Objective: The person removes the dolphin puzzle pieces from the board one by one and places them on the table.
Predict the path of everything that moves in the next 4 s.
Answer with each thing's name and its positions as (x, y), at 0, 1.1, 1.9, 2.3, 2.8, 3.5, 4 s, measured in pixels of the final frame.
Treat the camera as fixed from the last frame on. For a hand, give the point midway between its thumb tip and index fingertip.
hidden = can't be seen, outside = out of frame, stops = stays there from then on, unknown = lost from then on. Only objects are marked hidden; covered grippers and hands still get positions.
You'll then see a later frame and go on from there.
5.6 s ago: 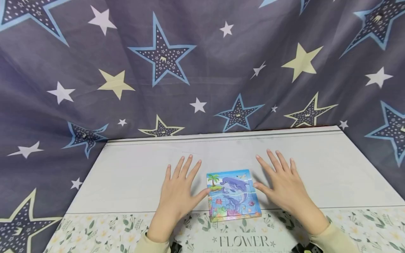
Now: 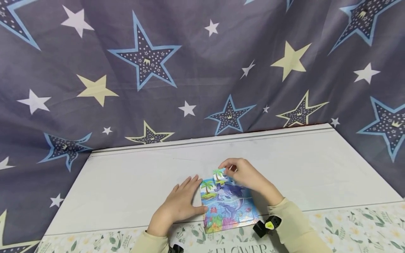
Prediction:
palm tree puzzle piece: (220, 175) (248, 160) stops
right hand: (218, 170) (247, 154) (245, 157) (243, 156) (229, 161) (216, 177) (213, 189)

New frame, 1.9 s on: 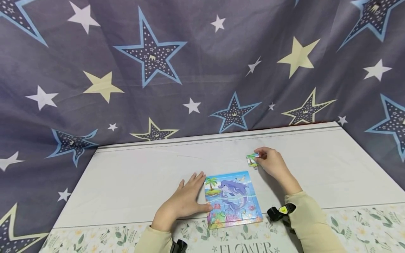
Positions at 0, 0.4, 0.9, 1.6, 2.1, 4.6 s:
right hand: (250, 155) (248, 154) (234, 159) (220, 175) (217, 186) (224, 179)

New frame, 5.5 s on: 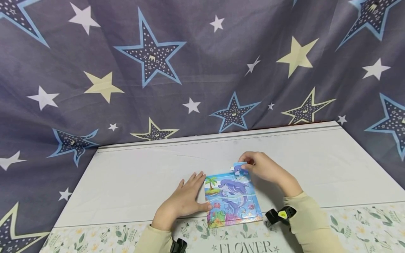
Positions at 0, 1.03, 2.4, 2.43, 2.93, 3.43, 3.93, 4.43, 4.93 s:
dolphin head puzzle piece: (240, 169) (258, 157) (268, 156) stops
right hand: (236, 165) (254, 153) (264, 153) (264, 153) (263, 151) (256, 151) (247, 159) (240, 166) (235, 178)

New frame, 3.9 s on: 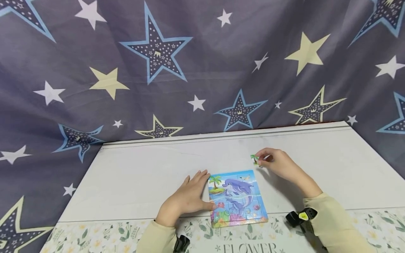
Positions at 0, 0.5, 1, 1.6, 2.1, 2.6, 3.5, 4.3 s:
dolphin back puzzle piece: (247, 180) (247, 180) (247, 180) (246, 180) (245, 179) (244, 178) (248, 178) (264, 167)
right hand: (252, 159) (245, 166) (240, 177) (238, 181) (239, 181) (239, 178) (244, 171) (260, 162)

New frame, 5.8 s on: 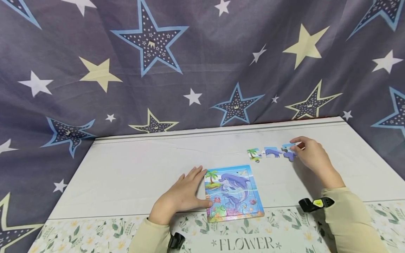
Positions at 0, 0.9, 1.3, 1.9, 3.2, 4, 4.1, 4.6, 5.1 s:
right hand: (286, 144) (287, 149) (286, 147) (264, 147) (220, 180) (215, 191) (215, 192) (216, 191) (216, 187)

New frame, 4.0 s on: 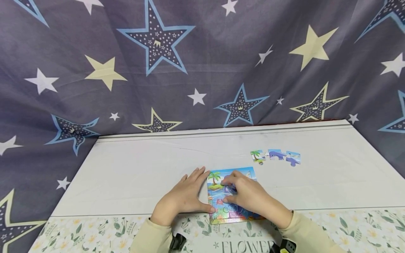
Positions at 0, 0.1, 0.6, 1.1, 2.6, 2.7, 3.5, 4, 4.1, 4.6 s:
shoreline and water puzzle piece: (216, 193) (217, 193) (218, 192) (219, 191) (254, 172) (256, 170) (263, 169) stops
right hand: (218, 193) (218, 193) (219, 192) (219, 189) (252, 166) (254, 165) (261, 165) (260, 165) (260, 165) (254, 163)

